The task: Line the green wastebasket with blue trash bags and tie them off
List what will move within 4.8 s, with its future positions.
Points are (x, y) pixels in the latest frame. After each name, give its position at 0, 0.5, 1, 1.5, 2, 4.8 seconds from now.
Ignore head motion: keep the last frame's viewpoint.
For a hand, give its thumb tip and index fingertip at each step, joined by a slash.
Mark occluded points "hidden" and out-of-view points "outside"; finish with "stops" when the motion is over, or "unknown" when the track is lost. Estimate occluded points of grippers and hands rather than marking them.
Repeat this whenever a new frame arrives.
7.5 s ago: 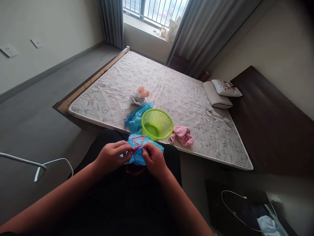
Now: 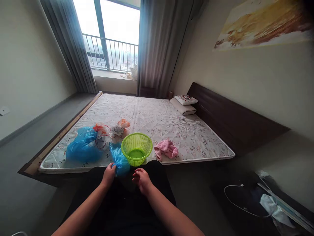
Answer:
blue drawstring trash bag: (119, 159) (119, 166) (128, 171) (122, 172) (116, 164) (137, 143)
left hand: (115, 166)/(116, 166) (120, 166)/(125, 166) (125, 170)/(125, 163) (100, 169)/(104, 161) (109, 155)/(109, 153) (137, 142)/(137, 141)
right hand: (136, 172)/(137, 172) (122, 181)/(128, 169) (141, 162)/(140, 163) (141, 166)/(143, 166) (123, 175)/(127, 154) (140, 135)/(142, 137)

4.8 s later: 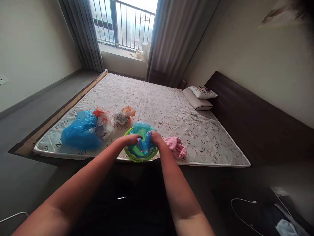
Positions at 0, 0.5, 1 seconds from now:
blue drawstring trash bag: (142, 138) (139, 135) (141, 145)
left hand: (143, 137)/(143, 135) (113, 132)/(113, 127) (121, 148)/(122, 150)

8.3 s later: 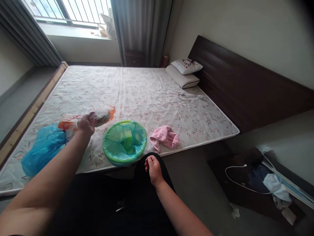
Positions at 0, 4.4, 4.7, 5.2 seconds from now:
green plastic wastebasket: (125, 142) (116, 155) (117, 154) (115, 163)
crumpled orange and white plastic bag: (101, 118) (119, 153) stops
left hand: (92, 114)/(91, 115) (113, 165)/(112, 163) (118, 162)/(120, 163) (103, 164)/(100, 167)

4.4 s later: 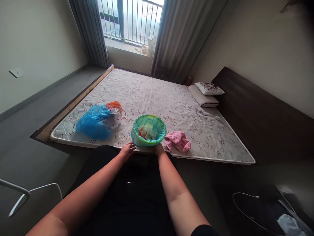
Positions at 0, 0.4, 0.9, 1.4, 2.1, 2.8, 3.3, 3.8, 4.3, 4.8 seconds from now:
blue drawstring trash bag: (148, 131) (148, 131) (146, 134) (135, 138) (132, 142) (140, 143) (129, 139) (141, 140) (134, 139) (141, 136)
green plastic wastebasket: (149, 131) (150, 130) (154, 132) (146, 137) (141, 144) (158, 146) stops
crumpled orange and white plastic bag: (147, 132) (147, 132) (147, 132) (136, 137) (134, 141) (143, 142) (143, 142) (143, 143) (139, 134) (141, 137)
left hand: (134, 144)/(134, 143) (138, 145)/(139, 146) (127, 141)/(126, 142) (123, 145)/(121, 149) (116, 150)/(116, 146) (121, 142)/(117, 136) (141, 140)/(144, 137) (126, 127)/(123, 120) (136, 135)/(138, 125) (124, 126)/(128, 115)

